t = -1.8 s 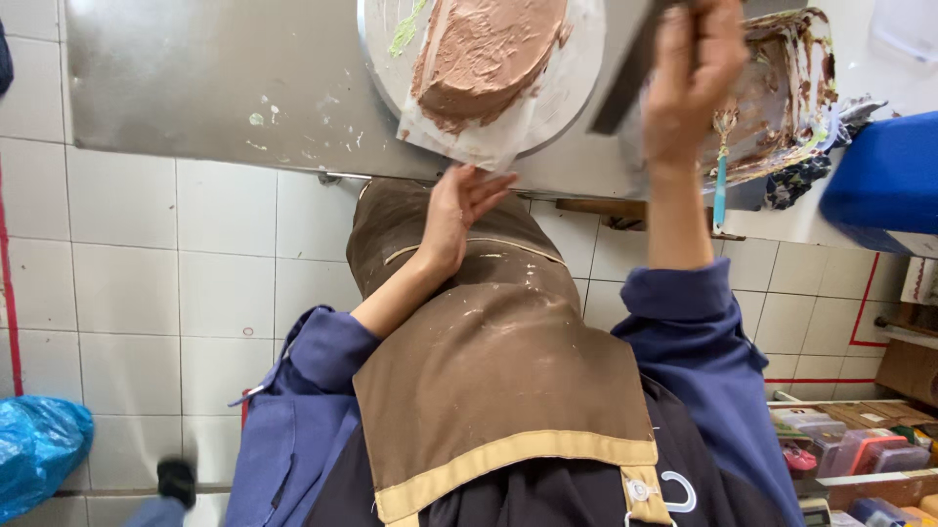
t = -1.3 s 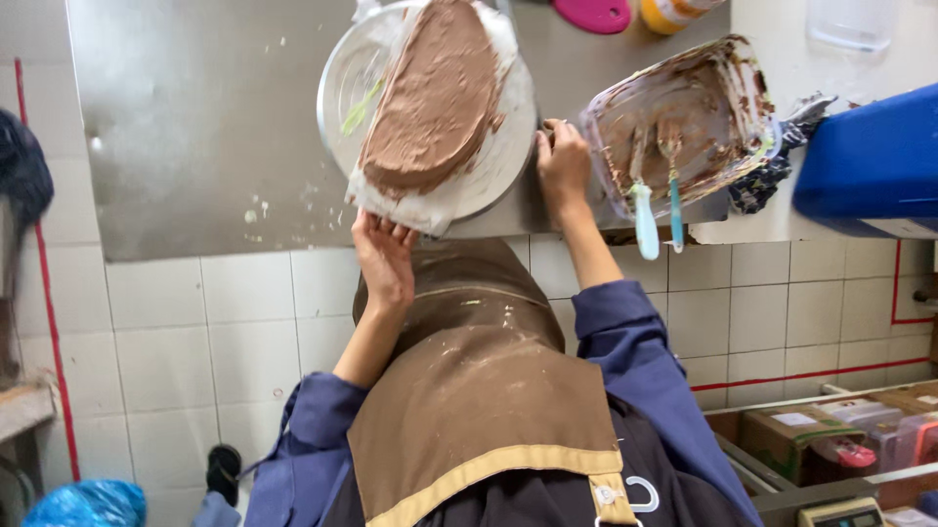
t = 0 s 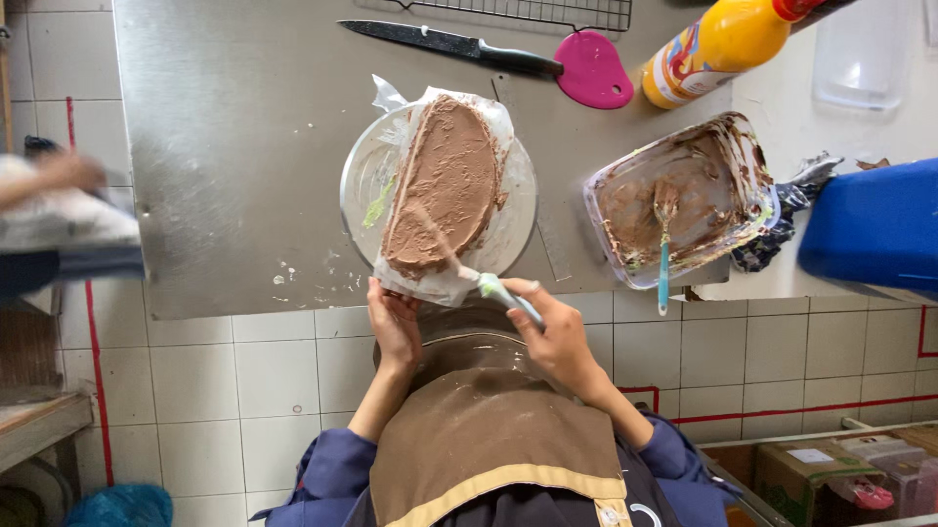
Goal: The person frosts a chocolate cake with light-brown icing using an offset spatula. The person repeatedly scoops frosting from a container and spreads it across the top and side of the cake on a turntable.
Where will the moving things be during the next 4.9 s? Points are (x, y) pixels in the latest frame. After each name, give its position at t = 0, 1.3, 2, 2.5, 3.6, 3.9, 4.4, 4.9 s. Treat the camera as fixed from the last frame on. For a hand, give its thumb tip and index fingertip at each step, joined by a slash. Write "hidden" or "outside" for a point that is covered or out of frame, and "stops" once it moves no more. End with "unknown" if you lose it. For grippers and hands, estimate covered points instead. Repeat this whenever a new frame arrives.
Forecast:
offset spatula with light-blue handle: (478, 277) (473, 258) (463, 252) (462, 252) (484, 178) (492, 146) (521, 146) (540, 143)
right hand: (515, 312)/(509, 288) (521, 293)/(497, 261) (519, 284)/(492, 254) (522, 278)/(497, 249) (535, 213)/(515, 183) (543, 185)/(525, 155) (570, 180)/(563, 148) (578, 173)/(560, 171)

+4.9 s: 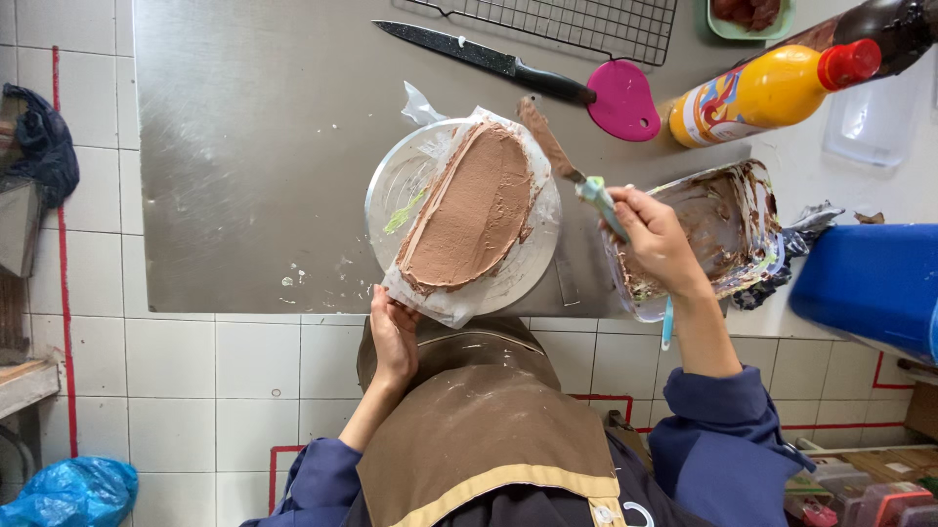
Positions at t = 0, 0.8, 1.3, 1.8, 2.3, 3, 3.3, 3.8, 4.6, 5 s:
offset spatula with light-blue handle: (579, 179) (566, 170) (548, 201) (558, 174) (513, 234) (464, 303) (558, 235) (580, 214) (633, 308) (629, 312)
round metal cake turntable: (462, 215) (464, 217) (464, 215) (465, 216) (463, 216) (463, 216) (462, 218) (462, 216) (440, 210) (440, 210)
left hand: (374, 288)/(408, 271) (372, 287)/(407, 267) (371, 287)/(408, 267) (367, 286)/(403, 265) (364, 285)/(400, 266) (364, 287)/(398, 271) (356, 281)/(396, 257) (348, 280)/(394, 257) (561, 273)/(576, 286) (558, 262)/(598, 299)
right hand: (611, 211)/(590, 205) (600, 189)/(596, 176) (587, 218)/(581, 201) (592, 191)/(588, 175) (555, 253)/(546, 229) (513, 313)/(505, 284) (592, 256)/(577, 238) (609, 236)/(603, 221) (622, 340)/(638, 329) (620, 343)/(631, 336)

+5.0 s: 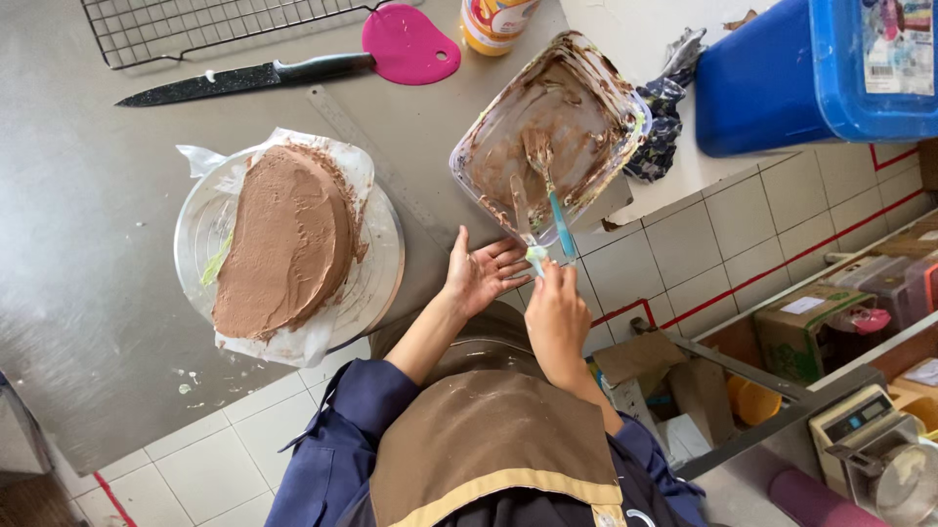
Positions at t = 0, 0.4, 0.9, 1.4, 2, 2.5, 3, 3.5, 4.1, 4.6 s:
offset spatula with light-blue handle: (532, 246) (526, 256) (556, 268) (539, 284) (567, 248) (537, 234) (500, 226) (375, 264) (373, 276) (395, 231)
left hand: (461, 227)/(521, 242) (458, 224)/(526, 237) (461, 224)/(526, 233) (459, 225)/(525, 233) (460, 209)/(470, 192) (464, 210)/(486, 200) (454, 239)/(480, 225) (383, 321)/(406, 303) (309, 361)/(334, 325) (304, 364)/(325, 326)
right hand: (538, 280)/(545, 267) (532, 286)/(541, 278) (576, 309)/(572, 301) (560, 312)/(549, 308) (604, 261)/(591, 271) (566, 253)/(557, 263) (527, 252)/(513, 245) (421, 271)/(405, 258) (411, 276)/(403, 263) (431, 247)/(421, 237)

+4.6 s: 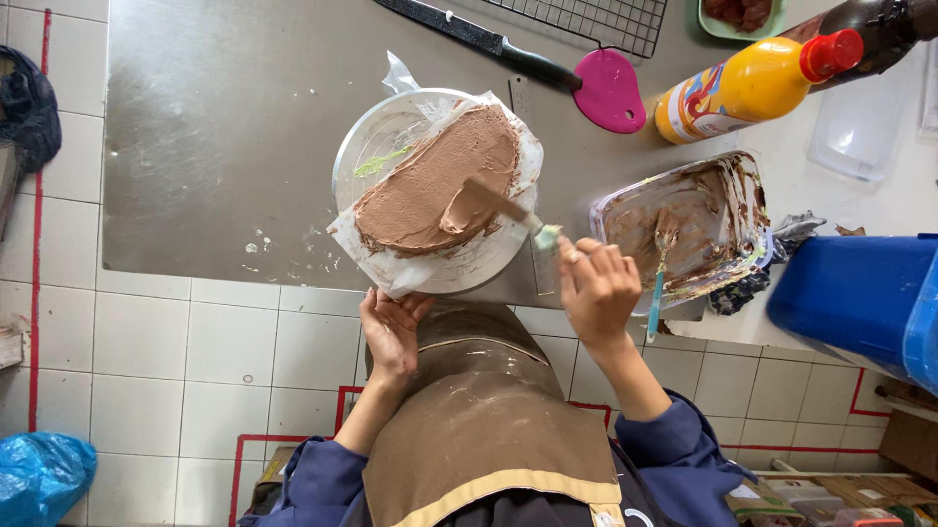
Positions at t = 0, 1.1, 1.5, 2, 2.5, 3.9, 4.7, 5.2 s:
offset spatula with light-blue handle: (536, 227) (533, 226) (532, 226) (493, 253) (482, 266) (494, 258) (514, 245) (527, 227)
right hand: (558, 257)/(558, 245) (558, 258)/(562, 245) (561, 257)/(566, 242) (528, 280)/(531, 268) (515, 294)/(518, 280) (526, 286)/(531, 275) (544, 278)/(544, 263) (559, 253)/(560, 243)

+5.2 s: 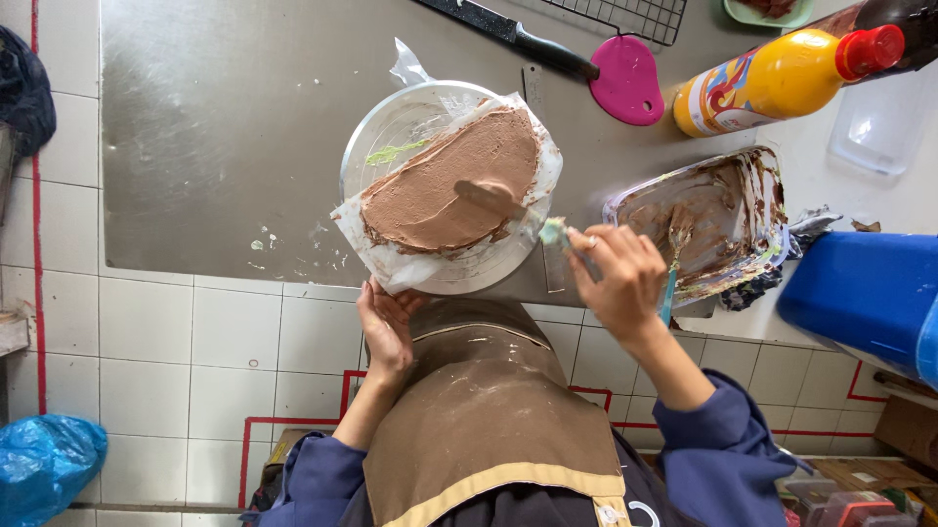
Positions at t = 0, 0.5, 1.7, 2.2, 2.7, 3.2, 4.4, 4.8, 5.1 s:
offset spatula with light-blue handle: (538, 224) (527, 237) (563, 195) (479, 278) (534, 203) (561, 177) (489, 263) (565, 218) (500, 271)
half-round chocolate cake on paper: (454, 181) (455, 183) (458, 184) (462, 182) (466, 180) stops
round metal cake turntable: (446, 187) (446, 188) (450, 190) (454, 189) (460, 189) stops
left hand: (361, 286)/(396, 257) (359, 283)/(395, 258) (364, 283)/(404, 263) (369, 283)/(413, 266) (371, 283)/(419, 268) (373, 281)/(424, 270) (372, 275)/(424, 265) stops
right hand: (570, 250)/(572, 240) (557, 269)/(562, 251) (583, 229)/(594, 218) (517, 298)/(522, 283) (557, 234)/(571, 228) (585, 203)/(599, 196) (518, 296)/(526, 287) (581, 252)/(593, 245) (528, 301)/(539, 292)

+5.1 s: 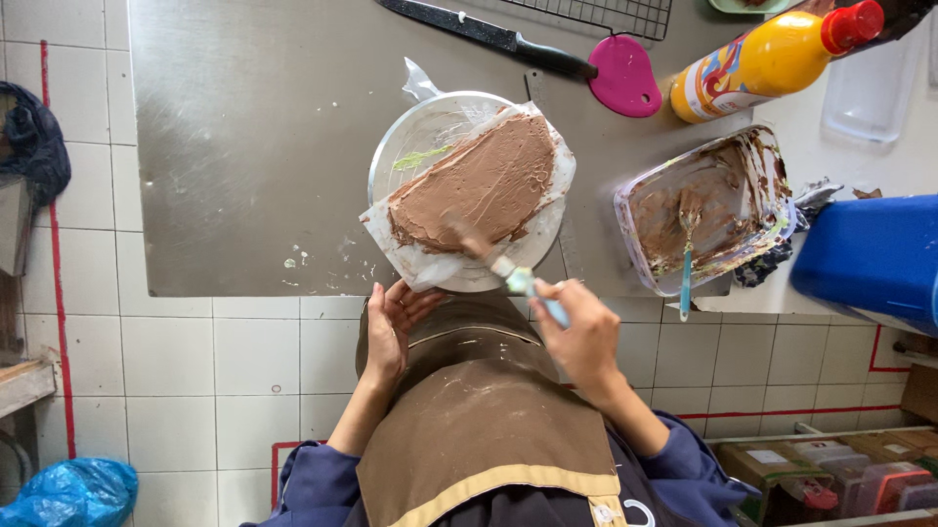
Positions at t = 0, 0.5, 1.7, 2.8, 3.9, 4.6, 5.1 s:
offset spatula with light-blue handle: (507, 269) (564, 220) (563, 196) (523, 200) (525, 208) (475, 269) (645, 265)
left hand: (374, 284)/(426, 270) (372, 284)/(423, 271) (370, 286)/(420, 274) (376, 287)/(417, 273) (378, 289)/(420, 272) (384, 285)/(426, 274) (472, 322)/(492, 310)
right hand: (537, 296)/(547, 286) (579, 255)/(589, 244) (577, 228)/(589, 219) (542, 233)/(552, 224) (552, 244)/(561, 231) (521, 294)/(523, 279) (645, 298)/(651, 287)

